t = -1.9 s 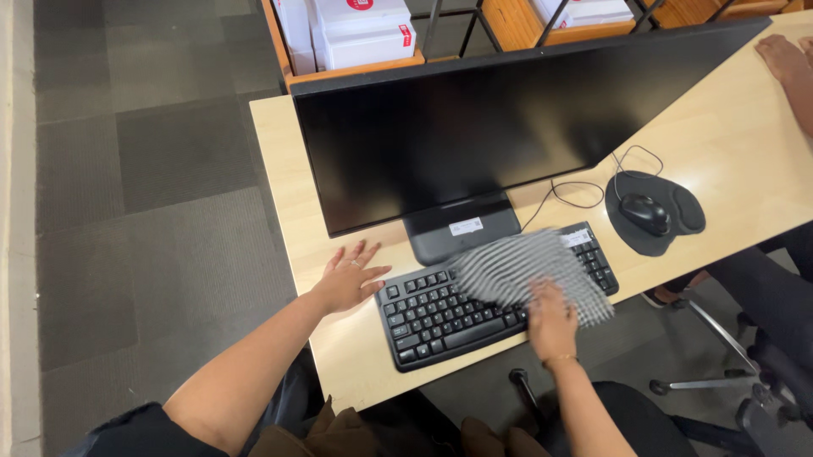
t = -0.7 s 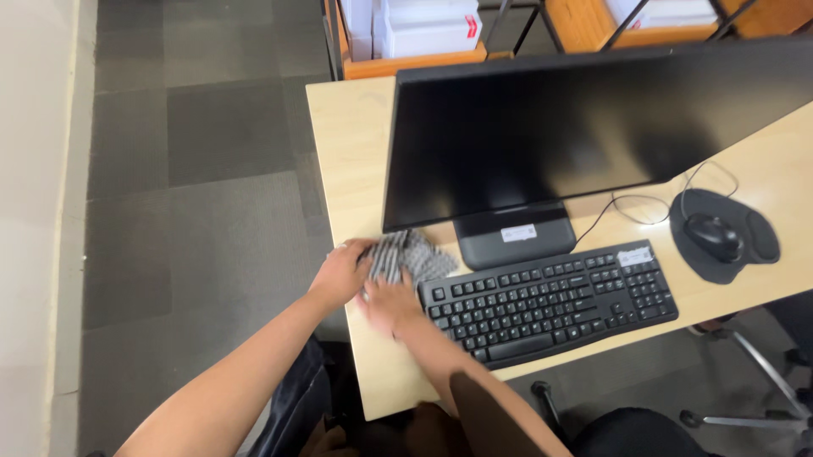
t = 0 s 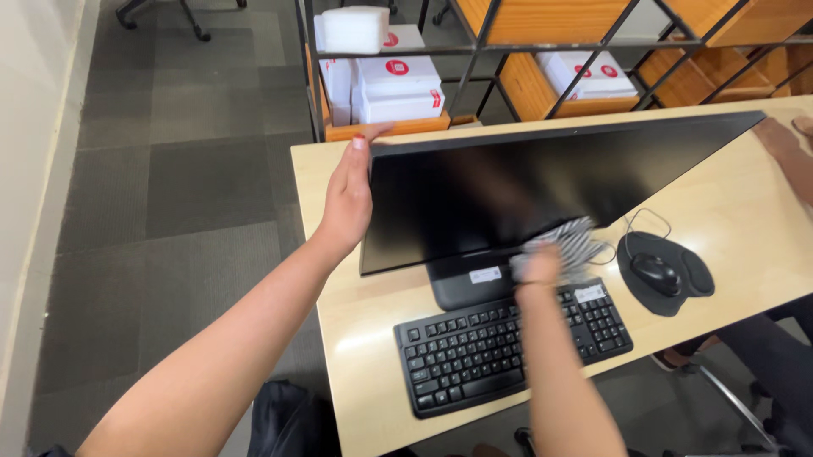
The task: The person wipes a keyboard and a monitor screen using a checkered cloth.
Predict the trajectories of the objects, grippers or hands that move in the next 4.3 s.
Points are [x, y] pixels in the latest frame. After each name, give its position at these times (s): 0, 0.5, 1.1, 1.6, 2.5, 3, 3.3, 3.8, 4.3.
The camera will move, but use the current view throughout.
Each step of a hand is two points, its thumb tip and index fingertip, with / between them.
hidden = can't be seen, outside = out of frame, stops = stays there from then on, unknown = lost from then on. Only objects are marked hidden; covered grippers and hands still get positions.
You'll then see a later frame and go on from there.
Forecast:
black-and-white checkered cloth: [559, 249] [370, 302] [547, 182] [621, 153] [668, 150] [532, 178] [455, 182] [671, 157] [454, 157]
left hand: [357, 150]/[387, 147] [361, 166]/[381, 183] [368, 153]/[389, 162] [347, 143]/[366, 157] [353, 140]/[370, 159] [344, 135]/[361, 153] [341, 138]/[353, 153] [347, 135]/[361, 156] [335, 142]/[350, 161]
right hand: [542, 242]/[542, 237] [399, 298]/[399, 289] [559, 146]/[568, 159] [642, 111]/[634, 131] [698, 124]/[685, 129] [530, 125]/[525, 138] [448, 135]/[458, 141] [704, 112]/[688, 130] [427, 140]/[438, 152]

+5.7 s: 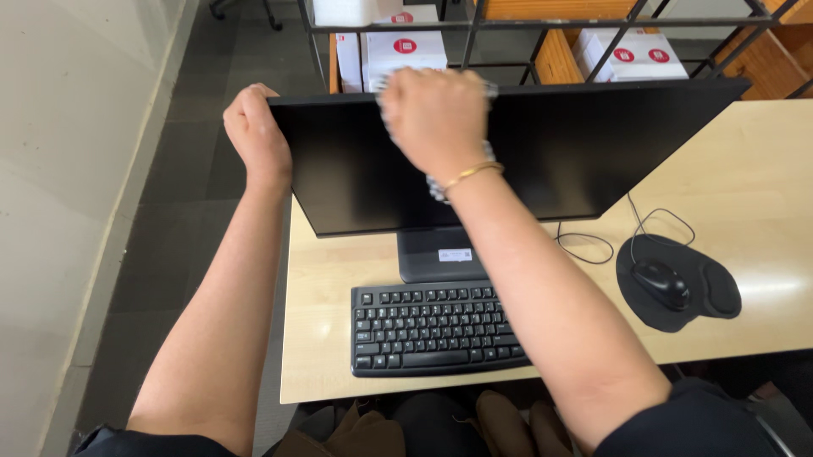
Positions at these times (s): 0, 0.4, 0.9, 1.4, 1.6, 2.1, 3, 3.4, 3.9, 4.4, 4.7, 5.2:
black-and-white checkered cloth: [432, 121] [520, 127] [514, 229] [491, 329] [490, 336] [510, 326] [532, 292] [491, 295] [525, 298] [445, 301] [565, 288] [416, 316]
left hand: [254, 93]/[275, 113] [255, 95]/[273, 113] [252, 125]/[252, 126] [385, 308]/[380, 287] [375, 313]/[376, 291] [356, 300]/[361, 294] [354, 297]/[359, 291] [360, 301]/[364, 294] [359, 302]/[363, 295] stops
right hand: [397, 81]/[411, 99] [524, 76]/[526, 86] [519, 269]/[523, 256] [466, 345]/[466, 312] [481, 347]/[473, 316] [492, 336]/[491, 302] [539, 327]/[525, 296] [488, 332]/[483, 294] [525, 333]/[522, 307] [445, 349]/[431, 319] [559, 322]/[558, 298] [444, 356]/[419, 336]

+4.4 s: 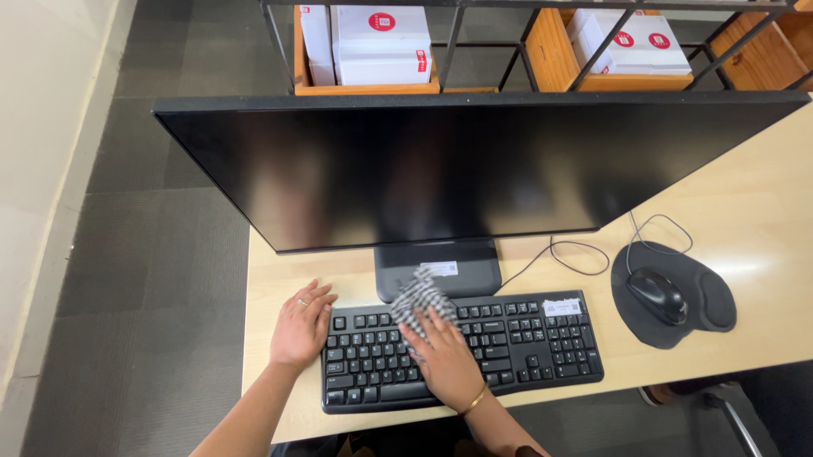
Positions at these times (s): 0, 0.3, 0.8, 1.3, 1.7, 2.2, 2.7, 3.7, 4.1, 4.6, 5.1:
black-and-white checkered cloth: [422, 302] [549, 287] [390, 320] [518, 280] [510, 269] [491, 261] [424, 267] [527, 300] [454, 304] [545, 295] [448, 304]
right hand: [422, 354]/[407, 322] [541, 323]/[540, 296] [421, 363]/[394, 342] [490, 290]/[488, 280] [455, 269]/[471, 249] [442, 255]/[451, 243] [380, 284]/[380, 256] [500, 326]/[500, 298] [480, 348]/[448, 327] [525, 323]/[526, 296] [480, 343]/[455, 318]

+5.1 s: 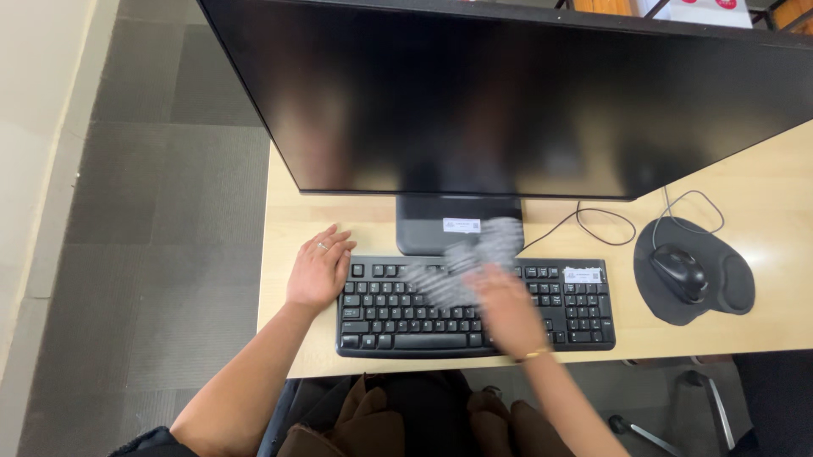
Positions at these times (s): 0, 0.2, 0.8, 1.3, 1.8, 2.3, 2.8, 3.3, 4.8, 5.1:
black-and-white checkered cloth: [467, 264] [571, 265] [484, 283] [467, 257] [572, 255] [449, 275] [519, 261] [469, 269] [406, 291] [586, 262]
right hand: [495, 305]/[473, 278] [561, 292]/[561, 267] [515, 321]/[493, 303] [479, 301]/[464, 279] [568, 290]/[565, 261] [489, 311]/[457, 292] [519, 306]/[506, 282] [470, 299]/[481, 275] [436, 320]/[405, 307] [587, 301]/[577, 267]

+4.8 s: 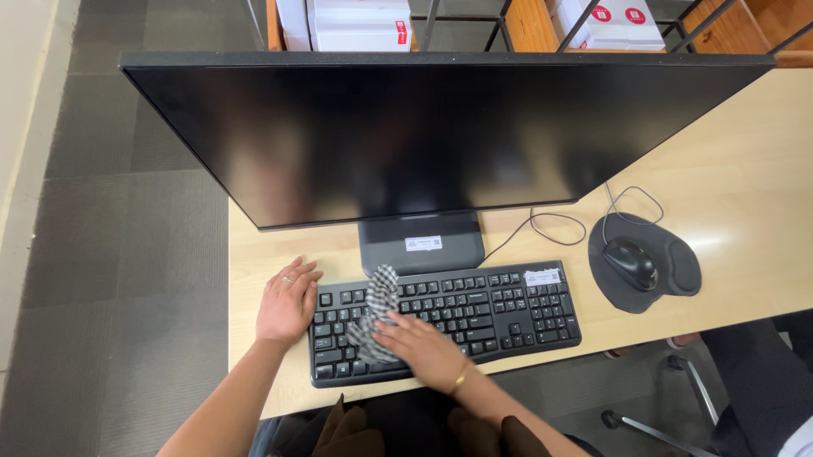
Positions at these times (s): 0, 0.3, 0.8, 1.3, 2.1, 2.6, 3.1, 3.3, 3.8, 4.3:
black-and-white checkered cloth: [376, 315] [546, 263] [440, 221] [436, 230] [376, 248] [435, 228] [445, 227] [389, 240] [412, 232] [369, 249]
right hand: [409, 340]/[377, 331] [552, 300]/[539, 269] [441, 221]/[446, 214] [440, 248]/[439, 240] [393, 258]/[386, 235] [440, 242]/[448, 220] [446, 243]/[454, 229] [400, 258]/[397, 238] [420, 246]/[428, 226] [392, 260]/[380, 237]

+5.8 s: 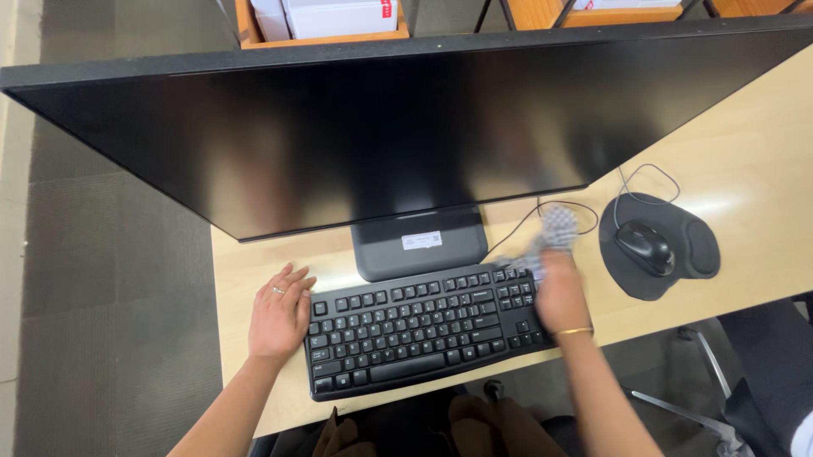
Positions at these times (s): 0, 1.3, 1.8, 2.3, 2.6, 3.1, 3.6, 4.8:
black-and-white checkered cloth: [547, 244] [613, 275] [565, 222] [705, 283] [654, 235] [632, 254] [602, 266] [664, 293]
black wired mouse: [644, 248] [644, 248] [644, 248] [644, 248] [619, 217] [587, 206] stops
black mouse pad with wrist rest: [657, 245] [657, 245] [657, 245] [657, 245] [626, 213] [599, 200] stops
left hand: [307, 293]/[313, 281] [297, 279]/[303, 277] [293, 259]/[294, 259] [293, 256]/[290, 256] [292, 259]/[288, 260] [294, 253]/[291, 253] [289, 252]/[289, 253] [286, 258]/[285, 257]
right hand: [547, 276]/[539, 252] [598, 302]/[602, 287] [575, 246]/[566, 224] [691, 297]/[701, 281] [639, 254]/[647, 240] [619, 271]/[639, 250] [603, 303]/[604, 270] [651, 322]/[655, 304]

